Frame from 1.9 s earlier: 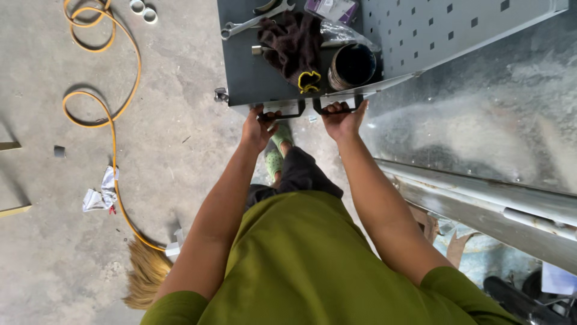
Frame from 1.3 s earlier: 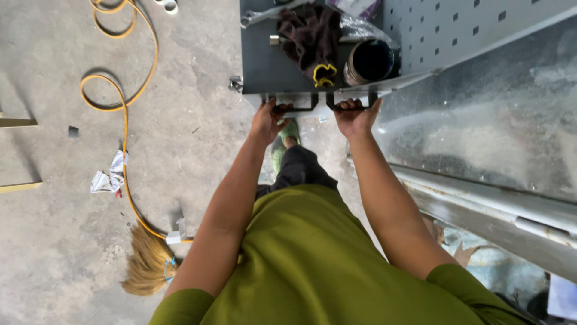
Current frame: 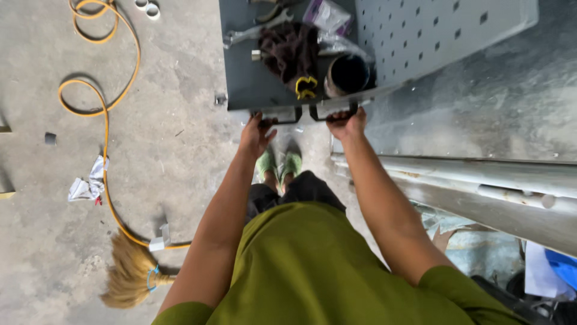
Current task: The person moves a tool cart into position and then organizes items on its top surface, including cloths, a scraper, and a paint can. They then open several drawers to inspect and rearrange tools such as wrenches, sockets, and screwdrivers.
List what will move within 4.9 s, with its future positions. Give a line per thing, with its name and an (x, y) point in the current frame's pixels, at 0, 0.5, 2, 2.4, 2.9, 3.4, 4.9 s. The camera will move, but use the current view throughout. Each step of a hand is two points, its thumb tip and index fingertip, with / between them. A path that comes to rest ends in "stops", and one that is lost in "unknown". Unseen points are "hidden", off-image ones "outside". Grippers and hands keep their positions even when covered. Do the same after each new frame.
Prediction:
grey metal tool cart: (311, 36) (310, 53) (307, 99) (292, 62) (296, 26) (308, 3) outside
left hand: (260, 105)/(263, 103) (259, 155)/(261, 153) (230, 130)/(221, 122) (214, 84)/(207, 80) (215, 41)/(213, 44) outside outside
right hand: (361, 100)/(348, 108) (361, 149)/(348, 157) (349, 205)/(340, 214) (326, 178)/(315, 188) (327, 151)/(314, 158) (349, 109)/(337, 111) (313, 108)/(312, 119)

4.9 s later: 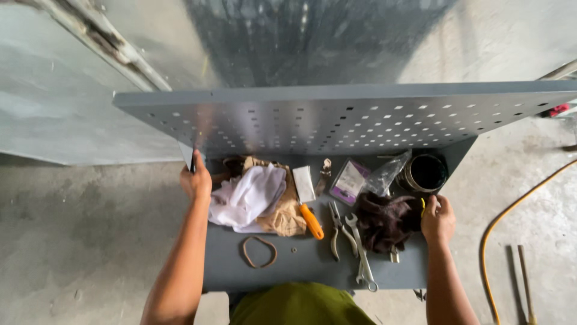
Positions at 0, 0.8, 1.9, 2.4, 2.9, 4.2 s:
grey metal tool cart: (320, 199) (321, 199) (330, 196) (322, 199) (314, 198) (290, 186)
left hand: (196, 152)/(197, 162) (186, 164)/(190, 173) (198, 151)/(201, 155) (194, 148)/(194, 154) (191, 136)/(190, 150) (194, 198)/(166, 194)
right hand: (432, 197)/(435, 198) (433, 185)/(436, 181) (441, 190)/(445, 189) (435, 195)/(439, 193) (430, 203)/(433, 201) (454, 208)/(444, 202)

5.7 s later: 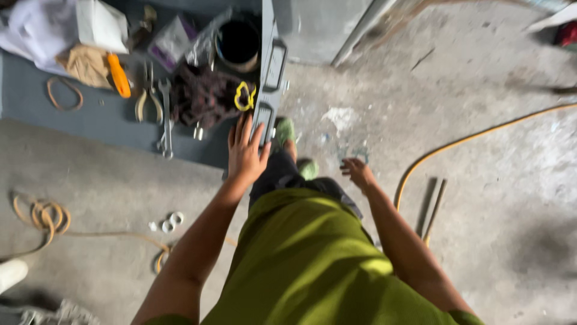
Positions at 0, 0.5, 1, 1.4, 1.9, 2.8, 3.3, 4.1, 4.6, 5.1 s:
grey metal tool cart: (135, 72) (143, 73) (132, 65) (127, 64) (121, 59) stops
dark work gloves with yellow cuffs: (207, 95) (207, 95) (207, 95) (207, 95) (207, 95) (207, 95) (207, 95) (200, 98) (172, 112) (223, 93)
clear plastic bag: (206, 41) (206, 41) (206, 41) (206, 41) (206, 41) (206, 35) (134, 41) (118, 105) (120, 103) (74, 94)
left hand: (269, 143)/(262, 124) (268, 147)/(263, 127) (268, 146)/(264, 126) (269, 145)/(267, 126) (269, 145)/(267, 126) (201, 53)/(189, 39) (146, 73)/(151, 69) (116, 114)/(105, 104) (113, 102)/(115, 102) (65, 95)/(66, 92)
right hand: (343, 156)/(339, 157) (348, 167)/(346, 167) (343, 136)/(338, 135) (314, 84)/(309, 87) (292, 49)/(284, 62) (342, 119)/(347, 117) (354, 177)/(354, 181) (236, 108)/(249, 90) (183, 134)/(194, 121) (256, 113)/(267, 96)

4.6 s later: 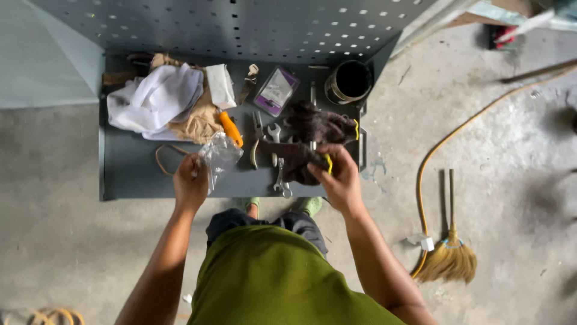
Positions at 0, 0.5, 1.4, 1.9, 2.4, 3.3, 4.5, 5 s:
dark work gloves with yellow cuffs: (311, 149) (310, 130) (295, 169) (168, 159) (153, 68) hidden (95, 167) (111, 152)
clear plastic bag: (219, 158) (172, 159) (209, 155) (193, 155) (163, 136) (102, 99) (87, 106) (128, 137)
white cloth: (155, 101) (155, 101) (155, 101) (155, 101) (122, 95) (107, 141) (132, 199) (117, 202)
crumpled brown paper: (200, 122) (200, 122) (200, 122) (200, 122) (200, 122) (14, 101) (110, 172) (49, 183)
tan rubber band: (170, 160) (170, 160) (170, 160) (170, 160) (170, 160) (170, 160) hidden (135, 191)
left hand: (204, 160)/(204, 159) (155, 163)/(154, 160) (195, 159)/(191, 146) (169, 168)/(169, 152) (198, 111)/(157, 75) (51, 144)/(44, 127) (110, 192)/(112, 179) (89, 203)/(94, 193)
right hand: (313, 168)/(320, 154) (337, 141)/(348, 124) (319, 173)/(322, 163) (199, 213)/(194, 187) (284, 216)/(278, 218) (166, 148)/(166, 126) (125, 93)/(123, 76) (145, 125)/(140, 117)

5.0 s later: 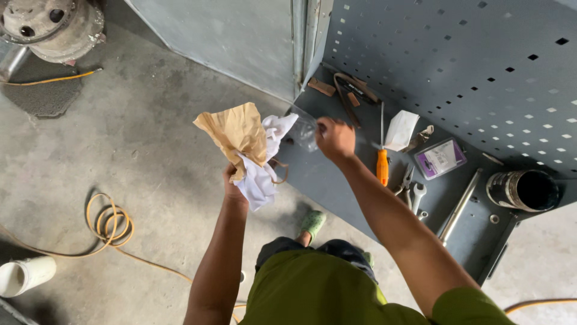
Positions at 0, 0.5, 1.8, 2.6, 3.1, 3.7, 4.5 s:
dark work gloves with yellow cuffs: (286, 135) (305, 131) (348, 68) (267, 120) (282, 136) (341, 137) (324, 141)
clear plastic bag: (305, 131) hidden hidden (338, 147) (318, 154) hidden hidden
white cloth: (260, 172) (326, 125) (345, 150) (411, 129) (366, 145) (418, 200) (518, 295)
crumpled brown paper: (234, 133) (356, 145) (439, 180) (481, 141) (326, 166) (459, 213) outside
tan rubber band: (278, 172) hidden (353, 187) (353, 187) hidden hidden outside
left hand: (238, 160)/(245, 155) (310, 146)/(306, 138) (326, 69)/(333, 48) (256, 123)/(257, 108) (273, 135)/(271, 118) (323, 148)/(327, 134) (288, 148)/(287, 140)
right hand: (317, 128)/(317, 120) (350, 159)/(355, 150) (435, 185)/(441, 178) (493, 128)/(476, 119) (318, 173)/(326, 151) (464, 203)/(455, 186) outside/(575, 312)

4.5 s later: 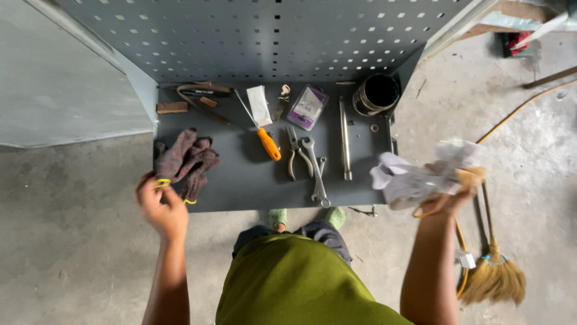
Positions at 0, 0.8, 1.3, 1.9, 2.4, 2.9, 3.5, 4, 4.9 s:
dark work gloves with yellow cuffs: (185, 162) (195, 150) (206, 153) (206, 153) (206, 153) (206, 153) hidden hidden hidden
white cloth: (419, 178) (383, 166) (281, 157) (164, 128) (181, 137) (176, 130) (162, 152) stops
crumpled brown paper: (468, 179) (391, 174) (304, 163) (188, 144) (211, 145) (196, 140) (203, 152) stops
tan rubber band: (429, 208) (349, 195) (269, 183) hidden hidden hidden hidden hidden hidden
small white box: (259, 106) (259, 106) (259, 106) (259, 106) (259, 106) (259, 106) (259, 106) (217, 103) (177, 136)
small metal scraper: (281, 102) (281, 102) (281, 102) (281, 102) (285, 111) (228, 140) (223, 129) stops
left hand: (169, 185)/(161, 179) (197, 179)/(187, 172) (249, 194)/(209, 167) (180, 143)/(166, 128) (205, 145)/(178, 126) (192, 142)/(174, 132) (217, 152)/(198, 141) (211, 117)/(196, 109) (166, 144)/(137, 138)
right hand: (470, 180)/(457, 164) (378, 174)/(396, 167) (286, 167)/(296, 153) (270, 131)/(271, 125) (278, 121)/(288, 101) (239, 134)/(240, 121) (256, 138)/(261, 130) (313, 170)/(313, 167) (326, 184)/(327, 179)

